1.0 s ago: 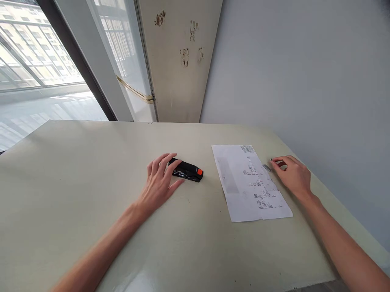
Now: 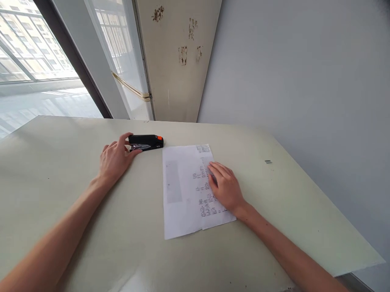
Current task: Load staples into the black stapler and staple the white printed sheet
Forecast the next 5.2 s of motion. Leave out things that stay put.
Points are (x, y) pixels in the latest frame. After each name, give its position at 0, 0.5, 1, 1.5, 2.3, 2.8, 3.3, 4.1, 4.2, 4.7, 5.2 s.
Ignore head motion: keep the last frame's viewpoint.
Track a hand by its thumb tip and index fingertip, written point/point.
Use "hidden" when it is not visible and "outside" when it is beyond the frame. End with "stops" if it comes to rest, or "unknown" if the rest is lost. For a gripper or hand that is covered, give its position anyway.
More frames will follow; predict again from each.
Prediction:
black stapler: (146, 143) (139, 134) (141, 134) (141, 134) (141, 134) (141, 134) (141, 134) (141, 134) (141, 134) (141, 134) (143, 130)
white printed sheet: (195, 190) (157, 209) (126, 210) (129, 198) (136, 191) stops
left hand: (142, 149)/(133, 135) (136, 140)/(124, 125) (122, 165)/(117, 149) (128, 158)/(115, 143) (112, 152)/(110, 147) (112, 152)/(110, 148) (112, 152)/(110, 148) (111, 153)/(110, 149) (111, 153)/(110, 149) (113, 137)/(108, 133) (148, 134)/(148, 127)
right hand: (211, 175)/(206, 167) (177, 188)/(170, 177) (145, 191)/(147, 177) (189, 184)/(180, 177) (207, 177)/(203, 181) (206, 176)/(202, 181) (205, 176)/(201, 181) (205, 177)/(201, 182) (205, 177)/(201, 181) (206, 176)/(201, 180) (206, 175)/(201, 178)

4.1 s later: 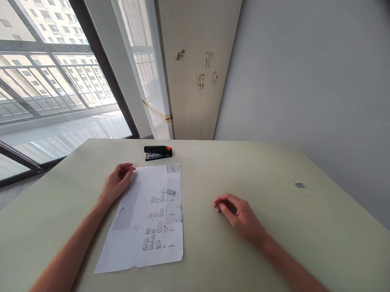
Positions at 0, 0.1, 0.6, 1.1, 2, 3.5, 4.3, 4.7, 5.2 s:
black stapler: (158, 152) (158, 152) (158, 152) (161, 149) (224, 184) (224, 200) (222, 205) (228, 199) (228, 199)
left hand: (133, 171)/(133, 166) (133, 171)/(132, 166) (135, 157)/(132, 153) (165, 152)/(165, 145) (222, 186)/(223, 178) (207, 210)/(210, 198) (205, 208)/(202, 209) (194, 207)/(194, 196) (177, 190)/(175, 190)
right hand: (219, 203)/(215, 207) (219, 203)/(215, 207) (220, 201)/(215, 205) (221, 201)/(215, 203) (245, 182)/(236, 182) (241, 185)/(233, 184) (221, 209)/(221, 202) (227, 202)/(228, 196) (226, 202)/(227, 196)

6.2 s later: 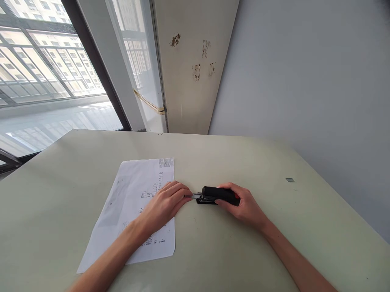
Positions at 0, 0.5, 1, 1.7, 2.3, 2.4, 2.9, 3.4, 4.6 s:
black stapler: (218, 195) (219, 195) (217, 203) (212, 213) (210, 212) (210, 211) (218, 200) (228, 194) (230, 193)
white printed sheet: (135, 210) (135, 210) (135, 210) (135, 210) (135, 210) (135, 210) (140, 224) (172, 254) (184, 254)
longer silver strip of staples: (194, 195) (191, 196) (190, 208) hidden hidden hidden hidden hidden hidden
left hand: (190, 198)/(193, 197) (182, 197)/(185, 196) (187, 208)/(184, 201) (197, 219)/(192, 210) (193, 215)/(189, 203) (185, 204)/(183, 192) (151, 179)/(138, 163) (166, 194)/(165, 197) (180, 200)/(182, 200)
right hand: (216, 200)/(216, 192) (217, 201)/(216, 193) (217, 211)/(215, 201) (210, 220)/(209, 210) (209, 220)/(207, 209) (210, 219)/(208, 208) (217, 205)/(216, 196) (227, 198)/(225, 190) (232, 180)/(224, 188)

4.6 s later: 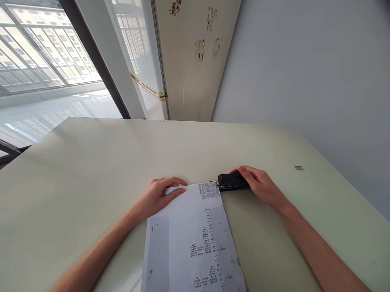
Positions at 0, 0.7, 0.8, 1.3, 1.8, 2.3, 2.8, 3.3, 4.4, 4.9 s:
black stapler: (236, 181) (234, 183) (234, 183) (234, 184) (234, 184) (234, 185) (229, 185) (225, 185) (222, 188) (222, 188)
white printed sheet: (190, 242) (189, 245) (189, 245) (191, 246) (192, 247) (193, 247) (194, 249) (195, 249) stops
left hand: (184, 189)/(186, 189) (185, 189)/(188, 188) (185, 189)/(188, 189) (185, 188)/(188, 189) (186, 188)/(189, 188) (186, 189)/(189, 188) (188, 190)/(192, 189) (190, 191)/(194, 190) (193, 191)/(197, 189) (193, 191)/(197, 189)
right hand: (240, 168)/(230, 176) (216, 161)/(213, 171) (216, 162)/(213, 172) (216, 163)/(212, 172) (216, 163)/(211, 171) (216, 167)/(210, 173) (212, 166)/(206, 172) (206, 170)/(203, 178) stops

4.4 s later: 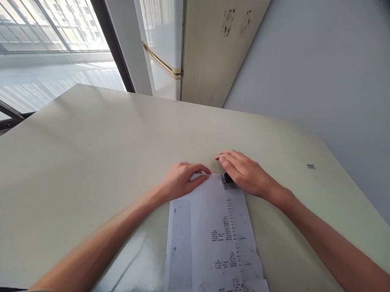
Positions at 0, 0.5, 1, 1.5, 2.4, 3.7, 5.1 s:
black stapler: (239, 177) (240, 177) (239, 178) (239, 178) (247, 177) (243, 182) (263, 176)
white printed sheet: (212, 232) (213, 232) (213, 233) (213, 233) (212, 232) (181, 222) (210, 228)
left hand: (207, 176)/(210, 175) (208, 176)/(210, 175) (208, 176)/(210, 175) (208, 177)/(211, 176) (208, 176)/(210, 173) (183, 168)/(180, 175) (199, 153)/(199, 164)
right hand: (224, 159)/(214, 164) (225, 159)/(217, 166) (225, 160)/(216, 166) (224, 160)/(216, 166) (217, 162)/(212, 153) (256, 166)/(240, 174) (253, 185)/(257, 200)

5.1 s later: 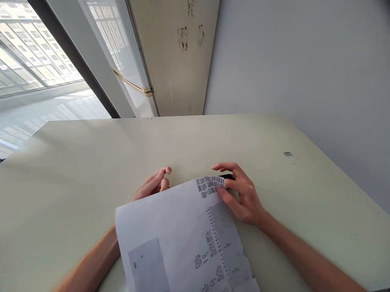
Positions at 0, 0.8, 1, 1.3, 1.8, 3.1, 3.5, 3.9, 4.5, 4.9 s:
black stapler: (228, 178) (186, 164) (177, 161) (163, 157) (163, 155) (194, 179) (193, 181) (193, 181) (194, 183) (197, 188)
white printed sheet: (182, 242) (193, 235) (204, 212) (217, 182) (236, 172) (247, 171) stops
right hand: (220, 189)/(227, 202) (227, 179)/(232, 192) (235, 159)/(232, 170) (242, 151)/(242, 142) (241, 155)/(237, 146) (215, 171)/(205, 174) (212, 173)/(205, 175) (212, 173)/(207, 176) (205, 190)/(202, 177) (202, 192)/(204, 194)

